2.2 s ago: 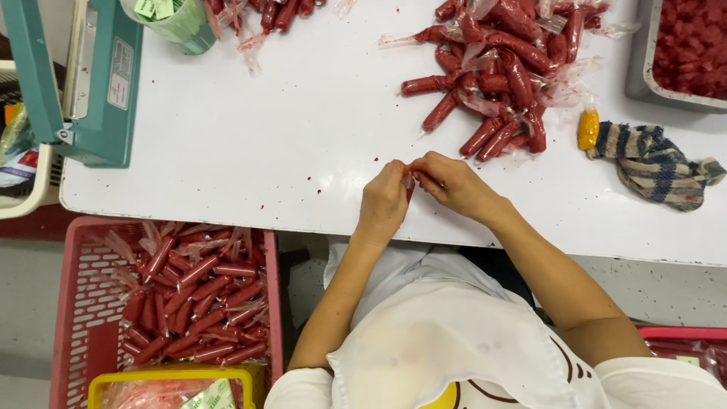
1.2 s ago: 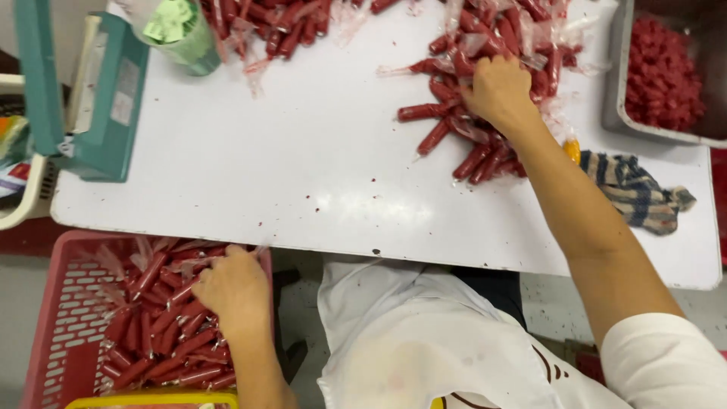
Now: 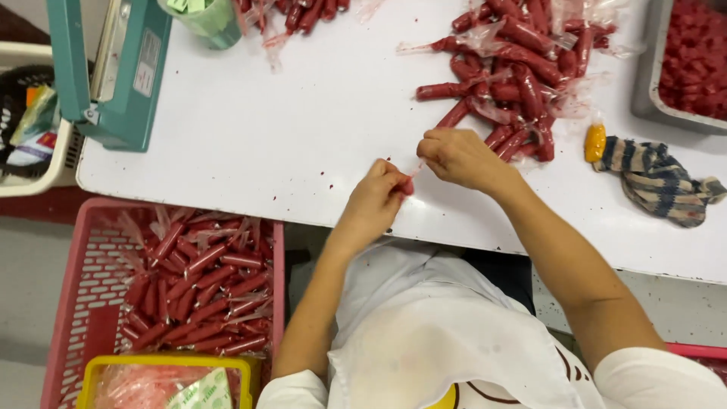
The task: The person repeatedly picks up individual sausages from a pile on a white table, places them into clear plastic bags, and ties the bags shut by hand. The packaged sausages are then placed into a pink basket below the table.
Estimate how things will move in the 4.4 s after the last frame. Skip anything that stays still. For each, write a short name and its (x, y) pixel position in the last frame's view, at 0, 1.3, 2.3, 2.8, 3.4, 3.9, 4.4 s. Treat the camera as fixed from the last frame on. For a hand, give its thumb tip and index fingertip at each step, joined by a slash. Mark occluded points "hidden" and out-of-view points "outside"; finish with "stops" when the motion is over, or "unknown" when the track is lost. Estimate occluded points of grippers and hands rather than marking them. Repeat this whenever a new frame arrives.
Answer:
red sausage in clear bag: (404, 186) (422, 186) (464, 165) hidden hidden hidden hidden
red sausage in clear bag: hidden hidden hidden (486, 35) (476, 214) (439, 173) (445, 196)
left hand: (403, 197)/(408, 192) (420, 164)/(421, 163) (468, 158)/(471, 161) (263, 215)/(243, 220) (501, 168)/(498, 191) (416, 181)/(413, 171) (452, 182)/(450, 173)
right hand: (426, 160)/(434, 159) (432, 172)/(428, 166) (478, 131)/(475, 136) (495, 44)/(499, 49) (490, 115)/(500, 135) (420, 186)/(425, 186) (473, 181)/(455, 181)

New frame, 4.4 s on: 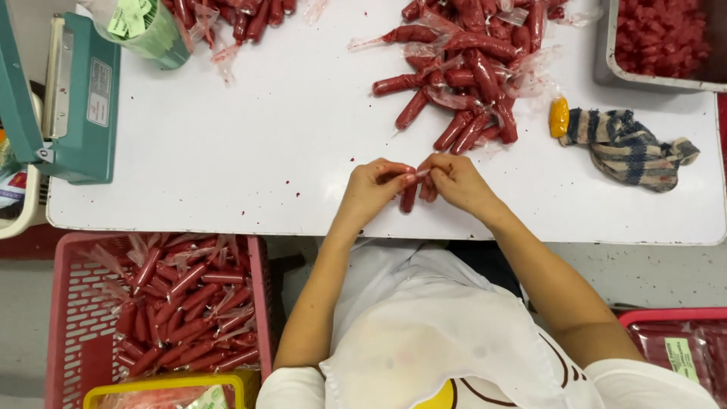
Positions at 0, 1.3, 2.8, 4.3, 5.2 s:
red sausage in clear bag: (409, 194) (420, 168) hidden hidden hidden
red sausage in clear bag: hidden hidden (417, 212) (375, 194) (335, 188)
left hand: (413, 179)/(411, 170) (432, 159)/(425, 158) (418, 177)/(434, 195) (368, 172)/(370, 173) (338, 180)/(341, 179)
right hand: (434, 175)/(417, 177) (430, 149)/(428, 153) (381, 133)/(396, 139) (381, 168)/(373, 165) (367, 104)/(373, 103)

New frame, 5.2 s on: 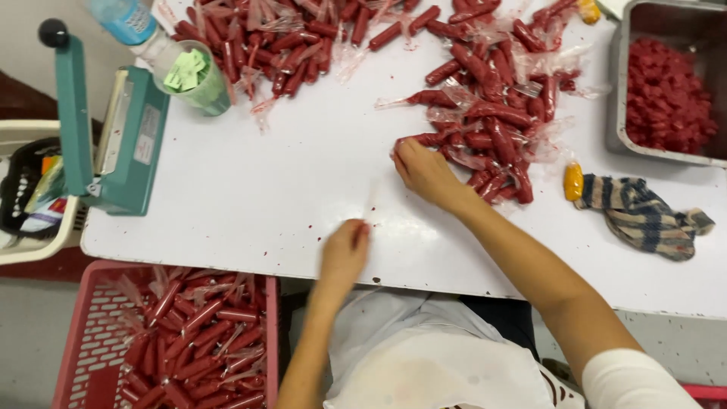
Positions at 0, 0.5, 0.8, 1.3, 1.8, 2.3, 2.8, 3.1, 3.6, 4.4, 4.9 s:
red sausage in clear bag: (432, 99) (422, 159) (462, 241) (395, 240) (484, 225) (546, 222) (437, 237) (392, 232) (433, 235) (426, 230) (470, 209)
left hand: (364, 226)/(366, 224) (353, 214)/(346, 188) (471, 200)/(475, 209) (400, 213)/(412, 213) (493, 205)/(493, 221) (561, 196)/(557, 209) (433, 244)/(437, 243) (401, 228)/(400, 220) (432, 213)/(431, 215) (434, 232)/(427, 234) (464, 213)/(469, 207)
right hand: (395, 156)/(401, 155) (416, 130)/(411, 137) (485, 163)/(482, 162) (407, 223)/(386, 198) (499, 212)/(506, 208) (666, 124)/(672, 128) (461, 225)/(457, 223) (415, 237)/(419, 239) (442, 214)/(439, 200) (428, 212)/(423, 214) (487, 218)/(488, 190)

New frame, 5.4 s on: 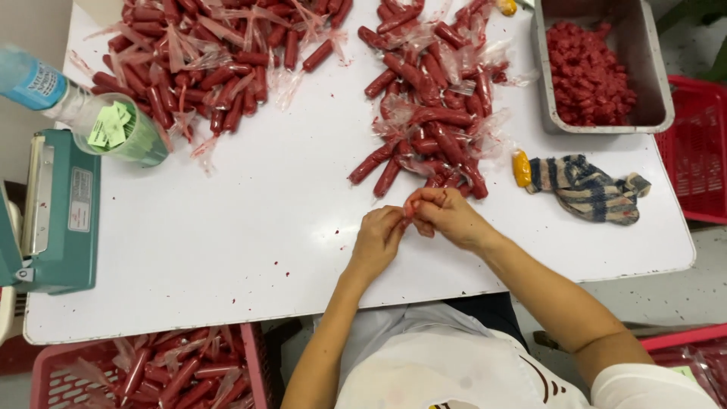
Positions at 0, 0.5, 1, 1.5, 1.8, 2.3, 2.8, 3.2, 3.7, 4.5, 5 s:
red sausage in clear bag: hidden (452, 73) (436, 253) (380, 288) (391, 225) (396, 263) (394, 283) (401, 259) (390, 245) hidden hidden
left hand: (407, 222)/(409, 221) (225, 313)/(208, 324) (450, 212)/(459, 227) (369, 287)/(370, 277) (383, 249)/(379, 247) (391, 240)/(387, 236) (382, 264)/(383, 263) (393, 255)/(387, 256) (399, 245)/(387, 239) (348, 287)/(343, 268) (472, 212)/(480, 227)
right hand: (414, 205)/(410, 205) (467, 91)/(463, 88) (448, 182)/(458, 182) (377, 256)/(370, 255) (392, 259)/(396, 257) (406, 241)/(398, 240) (390, 250)/(387, 244) (402, 240)/(395, 241) (398, 221)/(399, 222) (522, 141)/(507, 139) (454, 187)/(463, 187)

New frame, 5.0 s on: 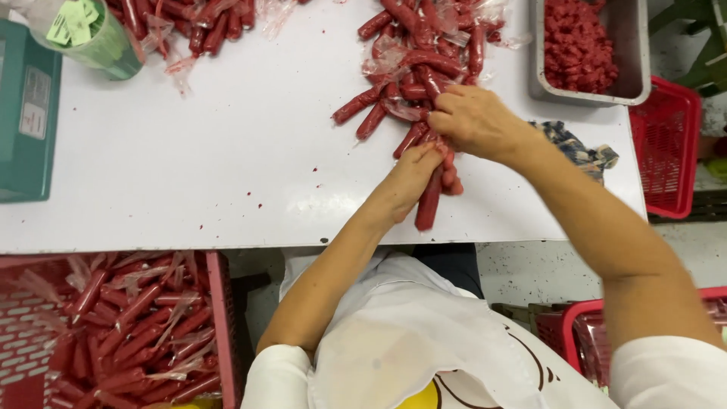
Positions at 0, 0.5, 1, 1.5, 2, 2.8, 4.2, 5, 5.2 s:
red sausage in clear bag: (429, 200) (334, 196) (464, 143) (443, 165) (352, 203) (381, 197) (150, 298) hidden hidden
red sausage in clear bag: hidden hidden hidden hidden hidden hidden (420, 90) (421, 219) (376, 206)
left hand: (446, 145)/(452, 161) (329, 165)/(354, 167) (467, 122)/(470, 132) (455, 135)/(455, 147) (351, 211)/(354, 209) (373, 183)/(374, 181) (211, 255)/(187, 276) (430, 173)/(438, 194) (371, 176)/(390, 181)
right hand: (432, 123)/(441, 125) (364, 140)/(327, 114) (464, 135)/(479, 131) (555, 67)/(562, 71) (380, 183)/(373, 184) (382, 177)/(377, 170) (390, 103)/(414, 102) (415, 120)/(424, 127) (378, 128)/(379, 128)

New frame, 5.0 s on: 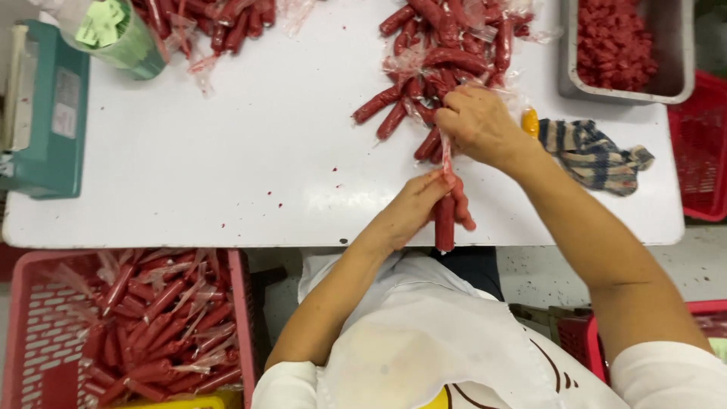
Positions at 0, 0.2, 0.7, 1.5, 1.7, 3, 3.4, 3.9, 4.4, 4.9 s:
red sausage in clear bag: (444, 220) (398, 206) (351, 187) (392, 203) (380, 207) (369, 201) (421, 186) (444, 180) (302, 210) hidden
red sausage in clear bag: hidden hidden hidden hidden hidden hidden hidden hidden (490, 87) (447, 137)
left hand: (456, 174)/(464, 197) (394, 176)/(413, 181) (372, 202)/(377, 200) (387, 186)/(386, 185) (375, 186)/(373, 184) (355, 180)/(360, 177) (433, 176)/(431, 176) (451, 176)/(439, 175) (306, 206)/(312, 211) (446, 131)/(448, 112)
right hand: (439, 117)/(449, 125) (400, 125)/(402, 126) (402, 180)/(406, 179) (396, 183)/(388, 168) (386, 191)/(380, 183) (366, 179)/(359, 172) (426, 160)/(426, 163) (447, 157)/(443, 155) (467, 85)/(478, 87) (459, 128)/(458, 121)

